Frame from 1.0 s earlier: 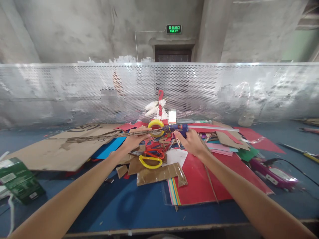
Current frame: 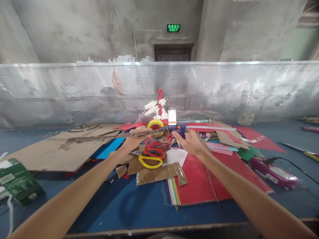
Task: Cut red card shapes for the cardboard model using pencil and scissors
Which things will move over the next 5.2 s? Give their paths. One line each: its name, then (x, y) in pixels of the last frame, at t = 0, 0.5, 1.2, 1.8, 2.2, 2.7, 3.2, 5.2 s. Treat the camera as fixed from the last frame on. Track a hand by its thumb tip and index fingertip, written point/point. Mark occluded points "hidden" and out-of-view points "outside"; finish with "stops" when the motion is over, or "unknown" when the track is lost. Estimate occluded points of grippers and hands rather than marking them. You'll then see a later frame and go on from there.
blue hot glue gun: (179, 129) (183, 128) (177, 130) (189, 124) (188, 124) (188, 124) (189, 123) (190, 133)
cardboard model with looped handle: (127, 134) (127, 133) (128, 135) (127, 133) (127, 133) (127, 133) (126, 133) (118, 126)
left hand: (150, 136)/(151, 131) (149, 134)/(150, 131) (152, 136)/(152, 132) (149, 134)/(150, 130) (148, 134)/(149, 130) (148, 135)/(149, 130) (149, 135)/(150, 130) (136, 127)/(136, 129)
right hand: (173, 132)/(179, 140) (176, 131)/(183, 138) (169, 134)/(174, 142) (179, 128)/(185, 137) (177, 129)/(185, 138) (177, 129)/(185, 138) (177, 129)/(184, 139) (188, 138)/(193, 140)

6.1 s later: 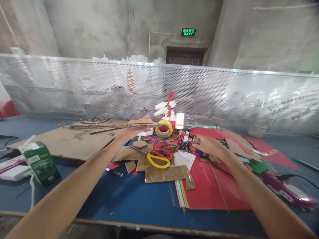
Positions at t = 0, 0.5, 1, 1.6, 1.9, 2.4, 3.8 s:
cardboard model with looped handle: (132, 125) (143, 130) (146, 128) (173, 129) (174, 130) (171, 126) (180, 120)
small cardboard hexagon: (140, 143) (140, 143) (140, 143) (141, 142) (142, 143) (149, 140) (155, 141)
left hand: (148, 130)/(148, 131) (151, 138)/(156, 133) unknown
right hand: (193, 145)/(195, 143) (162, 128)/(161, 131) (163, 129)/(163, 130) (186, 131)/(186, 130) (186, 132)/(186, 129) (190, 130)/(189, 129) (196, 127)/(212, 113)

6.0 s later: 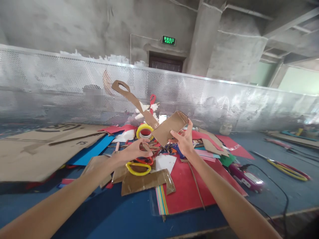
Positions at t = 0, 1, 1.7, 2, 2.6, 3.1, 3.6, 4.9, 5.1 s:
cardboard model with looped handle: (157, 127) (152, 128) (153, 128) (153, 128) (152, 129) (150, 128) (156, 135) (160, 135) (160, 134)
small cardboard hexagon: (145, 146) (148, 140) (151, 142) (152, 143) (152, 143) (148, 141) (152, 147) (151, 141) (151, 140)
left hand: (153, 154)/(151, 143) (156, 148)/(156, 134) (161, 152)/(155, 134) (163, 153)/(156, 133) (163, 153)/(155, 134) (158, 148)/(155, 134) (152, 139)/(156, 143) (154, 150)/(155, 131) (153, 148)/(154, 130)
right hand: (172, 131)/(186, 118) (170, 134)/(186, 117) (171, 134)/(190, 117) (173, 133)/(190, 118) (173, 133)/(192, 117) (170, 133)/(185, 116) (167, 136)/(175, 121) (166, 135)/(176, 128) (166, 133)/(176, 126)

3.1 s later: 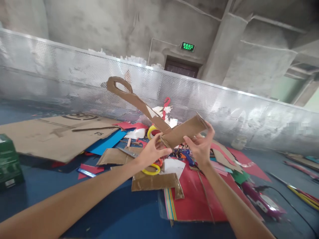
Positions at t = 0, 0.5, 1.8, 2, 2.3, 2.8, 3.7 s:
cardboard model with looped handle: (166, 129) (170, 137) (173, 138) (173, 137) (173, 136) (174, 136) (177, 128)
small cardboard hexagon: (163, 141) (164, 148) (164, 142) (164, 141) (164, 140) (164, 141) (164, 136)
left hand: (173, 150)/(170, 136) (166, 140)/(168, 145) (165, 151)/(169, 133) (165, 149)/(168, 131) (165, 149)/(168, 131) (165, 149)/(167, 131) (160, 135)/(161, 136)
right hand: (186, 137)/(203, 123) (180, 139)/(190, 126) (179, 138)/(189, 134) (180, 136)/(190, 131) (180, 135)/(189, 130) (180, 136)/(191, 129) (188, 134)/(202, 124)

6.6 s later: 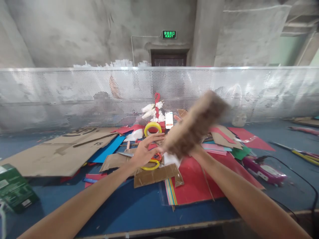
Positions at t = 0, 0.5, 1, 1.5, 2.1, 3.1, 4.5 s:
cardboard model with looped handle: hidden (155, 127) (160, 130) (169, 129) (169, 129) (163, 130) (150, 134)
small cardboard hexagon: hidden (154, 140) (159, 136) (165, 133) (164, 132) hidden hidden

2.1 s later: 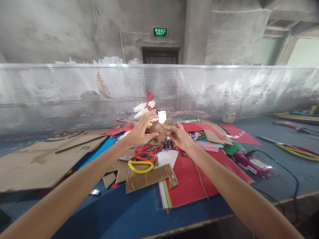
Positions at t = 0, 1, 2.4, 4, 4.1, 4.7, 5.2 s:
cardboard model with looped handle: (162, 129) (155, 131) (142, 136) (149, 130) (152, 131) (156, 130) (156, 129)
left hand: (158, 134)/(159, 117) (155, 134)/(153, 133) (139, 133)/(142, 138) unknown
right hand: (168, 127)/(175, 122) (161, 136)/(171, 112) (163, 137)/(159, 127) (158, 136)/(156, 129) (159, 136)/(156, 134) (164, 133)/(163, 137) (165, 132)/(165, 137)

